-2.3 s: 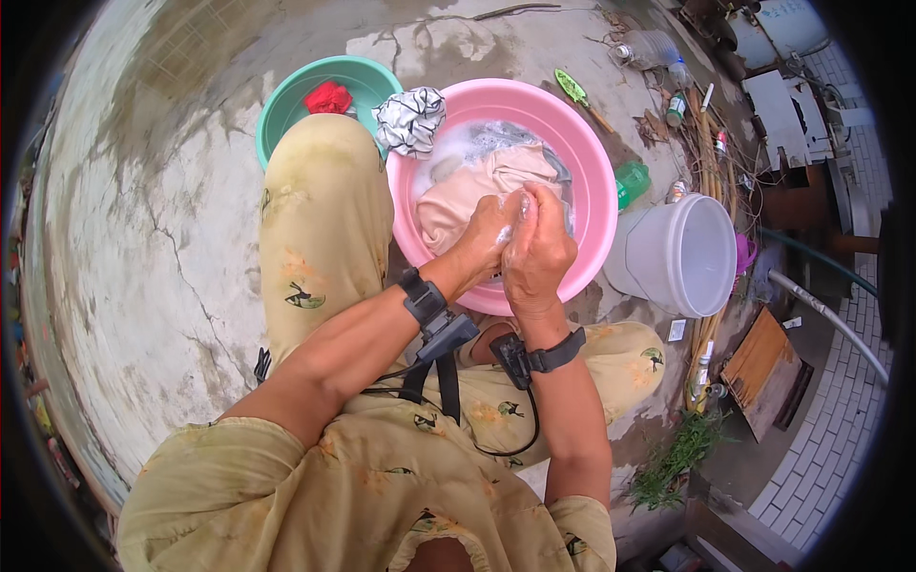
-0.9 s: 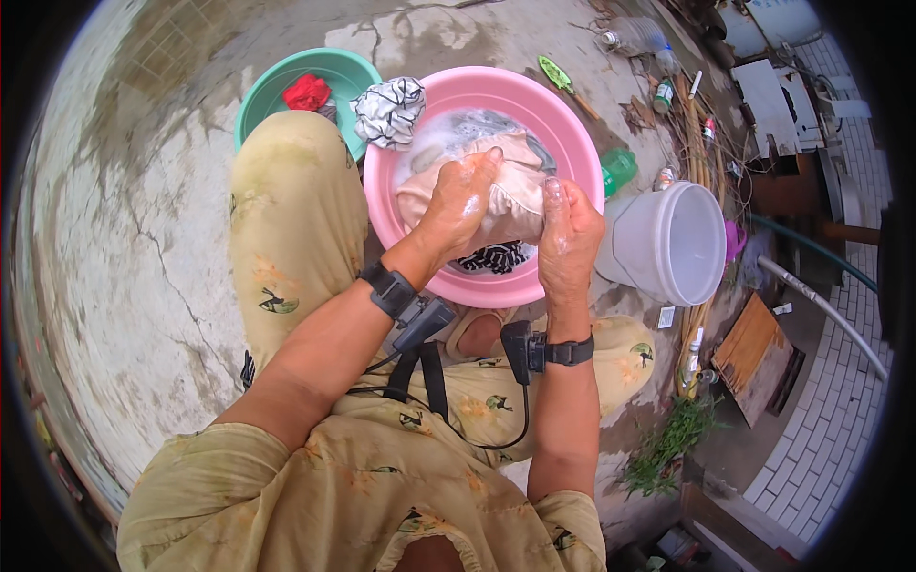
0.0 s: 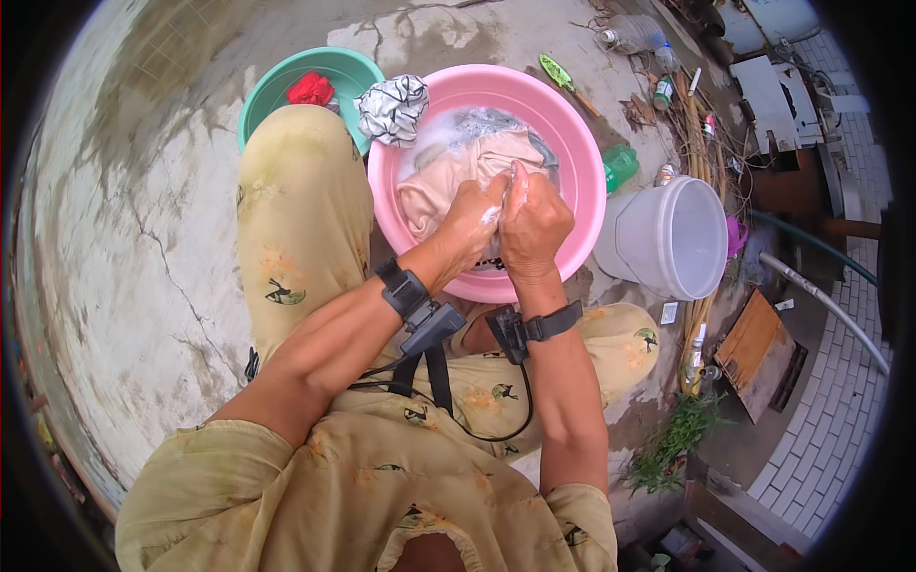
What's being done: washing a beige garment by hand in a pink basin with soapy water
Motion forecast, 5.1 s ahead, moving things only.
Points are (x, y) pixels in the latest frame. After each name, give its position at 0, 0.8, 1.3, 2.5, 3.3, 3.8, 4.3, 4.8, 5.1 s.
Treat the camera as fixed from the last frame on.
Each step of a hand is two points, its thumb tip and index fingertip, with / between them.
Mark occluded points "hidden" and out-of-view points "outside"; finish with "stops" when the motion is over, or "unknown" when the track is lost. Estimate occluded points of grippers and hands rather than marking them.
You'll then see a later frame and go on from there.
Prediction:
beige garment: (465, 176) (469, 179) (503, 184) (562, 205) (498, 172) (508, 193) (531, 184) (496, 171) (481, 168)
left hand: (517, 168)/(522, 196) (519, 178)/(524, 198) (488, 132)/(511, 151) (525, 202)/(516, 201) (503, 164)/(519, 180) (506, 158)/(529, 166) (483, 137)/(507, 145) (495, 151)/(519, 166) (485, 167)/(504, 183)
right hand: (517, 172)/(517, 193) (535, 170)/(535, 187) (557, 174)/(535, 179) (679, 200)/(666, 181) (516, 175)/(520, 201) (550, 172)/(534, 181) (624, 177)/(612, 163) (524, 173)/(522, 184) (469, 202)/(482, 212)

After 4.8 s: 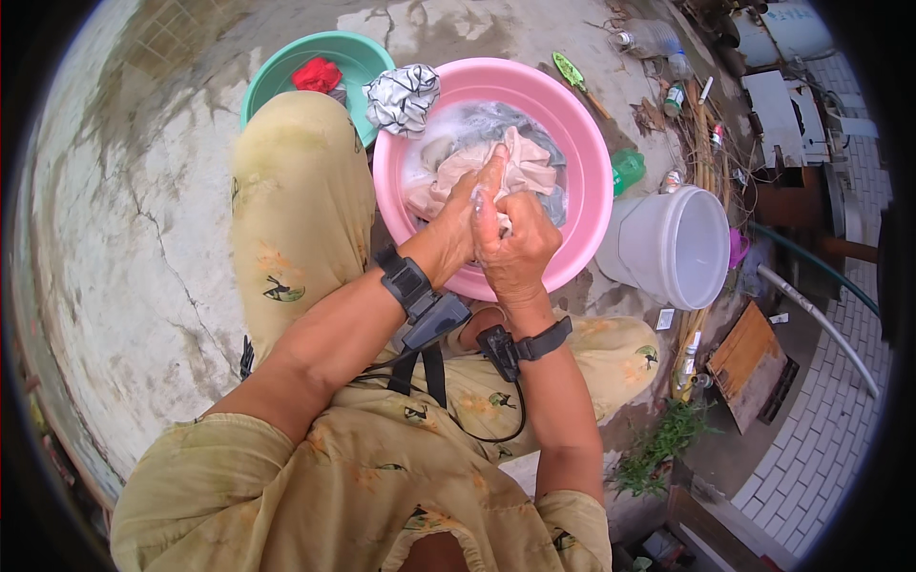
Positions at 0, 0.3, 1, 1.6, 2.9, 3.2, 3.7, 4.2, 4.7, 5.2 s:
beige garment: (501, 169) (486, 166) (466, 182) (467, 184) (534, 196) (538, 199) (549, 196) (552, 189) (523, 206) (521, 197)
left hand: (501, 148)/(524, 165) (488, 164)/(508, 181) (520, 180)/(536, 201) (519, 185)/(529, 201) (504, 134)/(527, 155) (511, 143)/(527, 165) (508, 151)/(516, 152) (483, 137)/(504, 140) (542, 179)/(546, 175) (520, 153)/(536, 161)
right hand: (530, 173)/(527, 184) (473, 200)/(486, 211) (549, 163)/(559, 156) (525, 175)/(528, 197) (600, 183)/(596, 177) (615, 184)/(614, 177) (629, 201)/(637, 169) (621, 209)/(635, 161) (550, 195)/(550, 185) (574, 175)/(564, 172)

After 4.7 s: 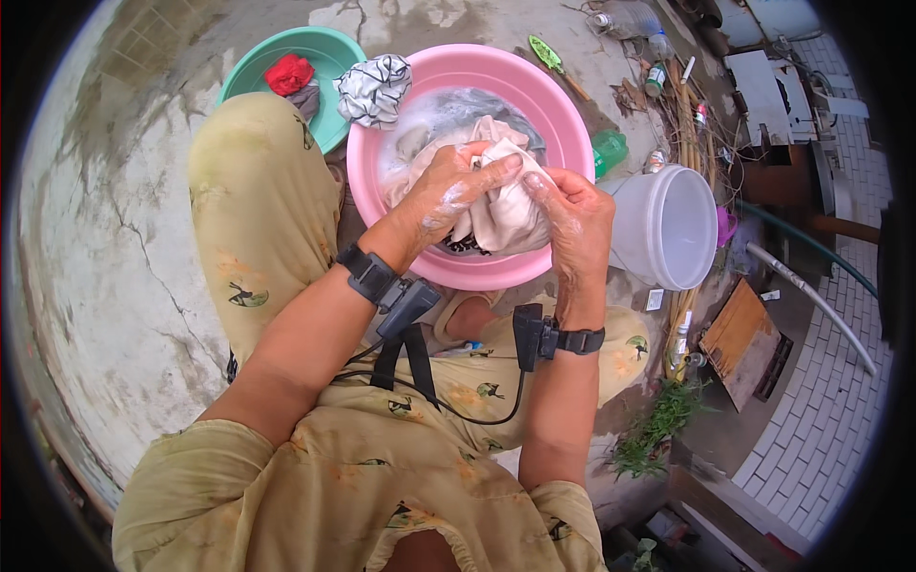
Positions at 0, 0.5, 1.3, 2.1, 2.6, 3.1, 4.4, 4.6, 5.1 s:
beige garment: (501, 193) (498, 184) (455, 165) (494, 175) (492, 179) (489, 179) (541, 198) (535, 203) (540, 183)
left hand: (519, 165)/(525, 161) (496, 139)/(513, 146) (500, 164)/(511, 190) (482, 125)/(504, 137) (480, 121)/(496, 145) (486, 116)/(502, 143) (482, 224)/(474, 207) (457, 209)/(448, 202) (462, 128)/(477, 149)
right hand: (528, 181)/(528, 171) (553, 160)/(543, 157) (512, 161)/(514, 189) (557, 152)/(539, 156) (521, 181)/(510, 177) (521, 176)/(509, 168) (698, 216)/(685, 192) (715, 233)/(708, 209) (719, 248)/(714, 226)

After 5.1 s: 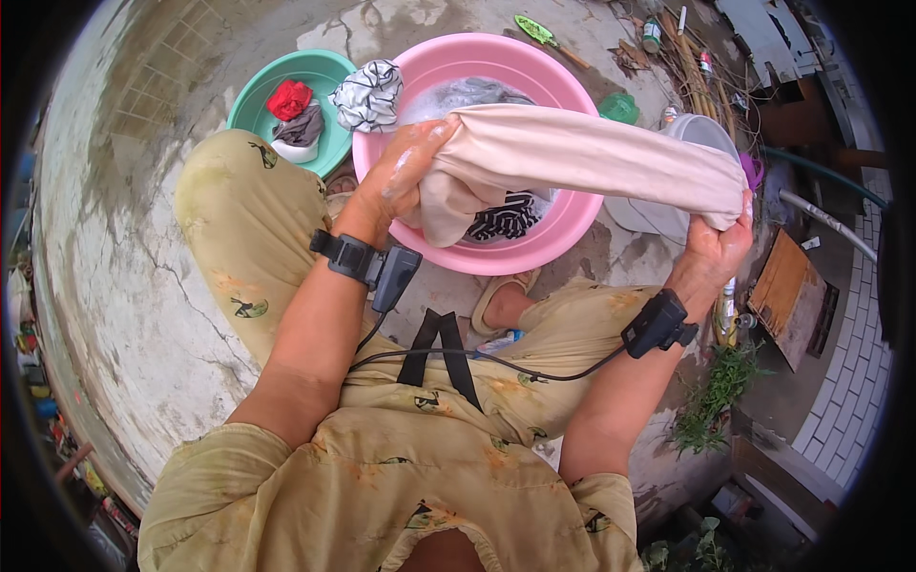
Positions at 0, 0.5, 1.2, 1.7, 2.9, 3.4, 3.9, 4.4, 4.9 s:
beige garment: (544, 153) (556, 151) (471, 159) (469, 153) (475, 144) (490, 164) (502, 148) stops
left hand: (451, 113)/(473, 131) (461, 146)/(478, 137) (413, 97)/(436, 95) (441, 116)/(465, 114) (471, 146)/(489, 156) (492, 141)/(506, 148) (461, 112)/(474, 117) (431, 102)/(447, 100) (420, 96)/(456, 96)
right hand: (745, 192)/(736, 169) (740, 189)/(733, 165) (552, 194)/(555, 172) (484, 183)/(466, 147) (490, 154)/(497, 162) (525, 132)/(534, 142) (606, 136)/(611, 118) (637, 138)/(634, 134) (637, 136)/(628, 138)

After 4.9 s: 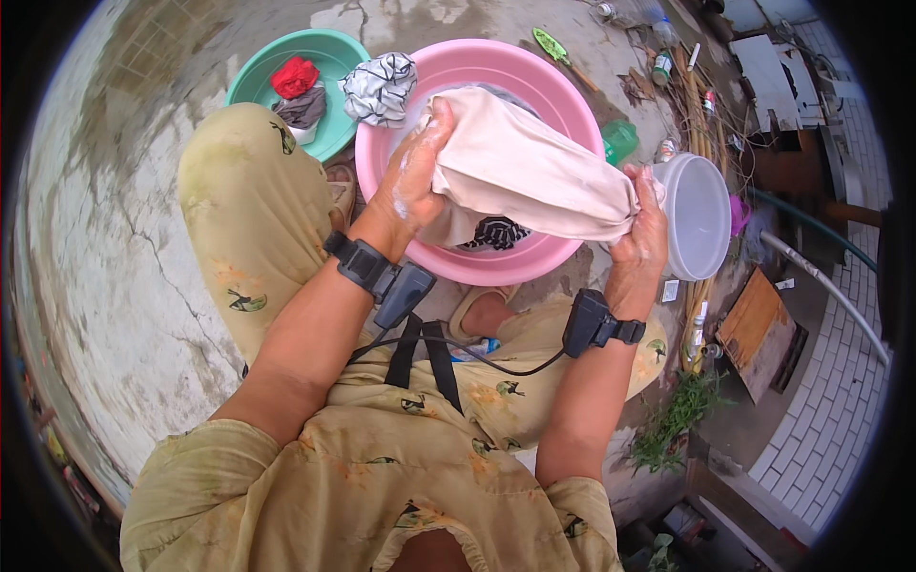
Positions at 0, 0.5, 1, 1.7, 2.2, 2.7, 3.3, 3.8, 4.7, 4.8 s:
beige garment: (515, 169) (512, 188) (529, 169) (535, 206) (533, 194) (492, 169) (445, 129) (476, 178) (496, 184) (498, 184)
left hand: (443, 101)/(476, 106) (483, 152)/(484, 127) (465, 137)/(474, 134) (506, 183)/(524, 185) (499, 168)/(525, 154) (443, 164)/(466, 141) (397, 100)/(415, 94) (430, 156)/(460, 133) (461, 180)/(492, 151) (462, 181)/(494, 151)
right hand: (643, 172)/(633, 172) (616, 187)/(624, 178) (636, 190)/(641, 172) (637, 170)/(617, 159) (609, 171)/(599, 162) (726, 368)/(725, 344) (489, 385)/(483, 384) (453, 368)/(449, 370) (456, 355)/(451, 359) (456, 355)/(452, 359)

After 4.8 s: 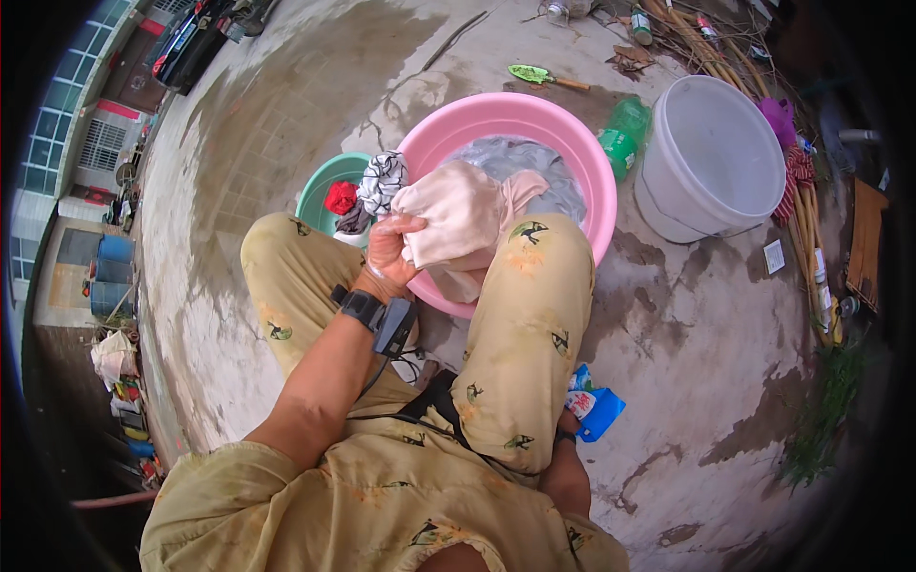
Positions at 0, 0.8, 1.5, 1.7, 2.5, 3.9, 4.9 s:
beige garment: (455, 214) (451, 214) (438, 209) (445, 211) (464, 221) (454, 213) (435, 203)
left hand: (415, 224)/(441, 190) (431, 229)/(452, 183) (441, 238)/(452, 195) (450, 239)/(471, 194) (441, 233)/(465, 188) (462, 194)/(480, 197) (449, 204)/(465, 205)
right hand: (563, 406)/(560, 410) (644, 284)/(648, 265) (454, 202)/(442, 200) (462, 196)/(454, 192) (468, 184)/(473, 175) (453, 187)/(469, 203) (406, 228)/(428, 241)

